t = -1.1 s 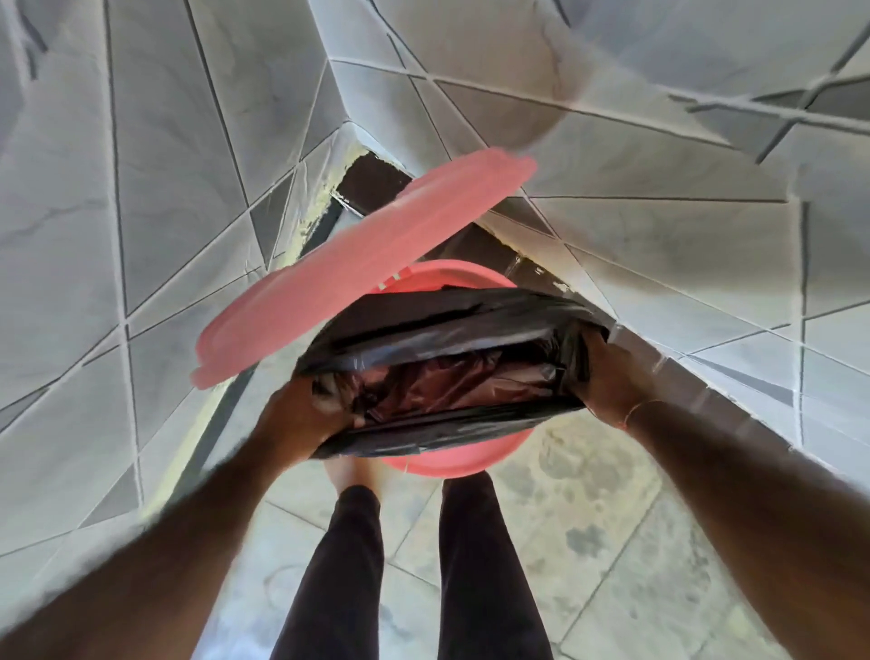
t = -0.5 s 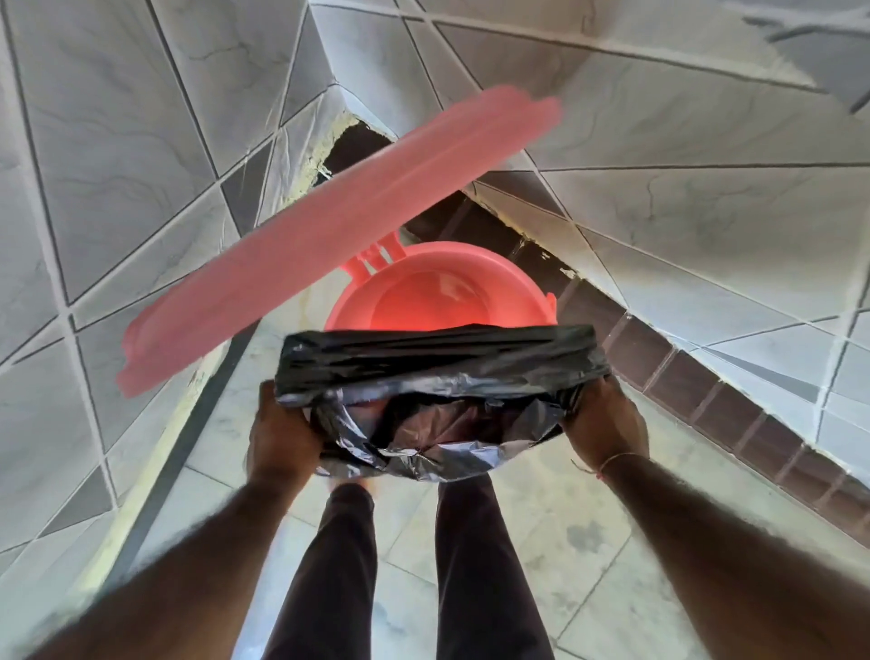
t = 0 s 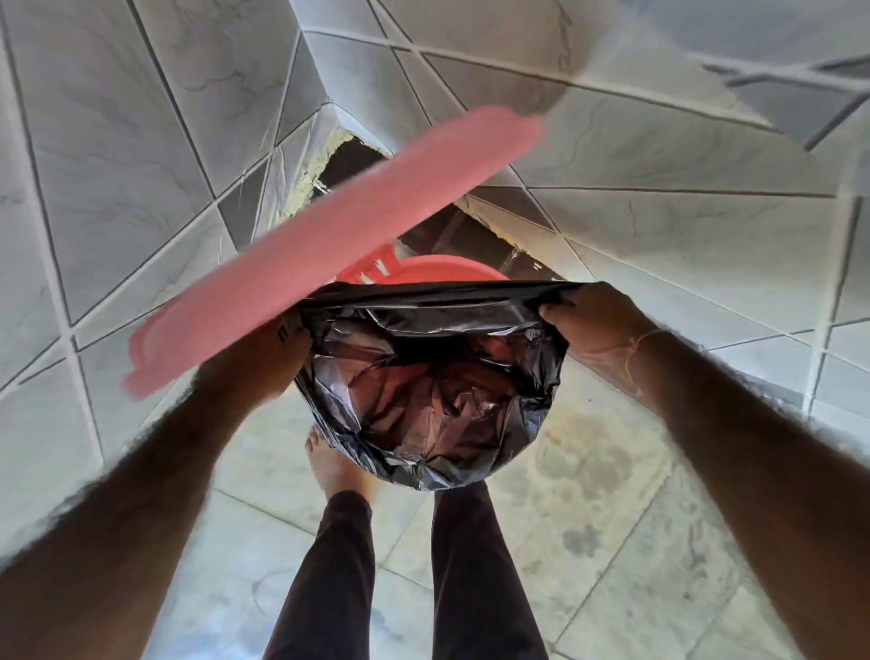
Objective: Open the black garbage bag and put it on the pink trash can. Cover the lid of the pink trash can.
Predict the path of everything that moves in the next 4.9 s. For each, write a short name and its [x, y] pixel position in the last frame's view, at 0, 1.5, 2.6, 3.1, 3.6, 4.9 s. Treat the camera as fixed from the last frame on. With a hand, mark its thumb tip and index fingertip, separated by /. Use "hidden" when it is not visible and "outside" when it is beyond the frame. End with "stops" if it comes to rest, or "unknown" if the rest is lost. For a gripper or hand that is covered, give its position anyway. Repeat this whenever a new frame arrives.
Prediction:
black garbage bag: [432, 381] [435, 374] [306, 337] stops
pink trash can lid: [334, 249] [334, 249] [334, 249] [403, 362] [424, 387] [429, 395]
left hand: [314, 327]/[309, 335] [322, 381]/[336, 386] [215, 358]/[233, 340] [257, 364]/[251, 330] [331, 409]/[332, 367] [407, 450]/[406, 382]
right hand: [546, 299]/[552, 317] [556, 332]/[518, 356] [608, 270]/[577, 287] [602, 184]/[549, 222] [490, 389]/[518, 319] [431, 434]/[460, 366]

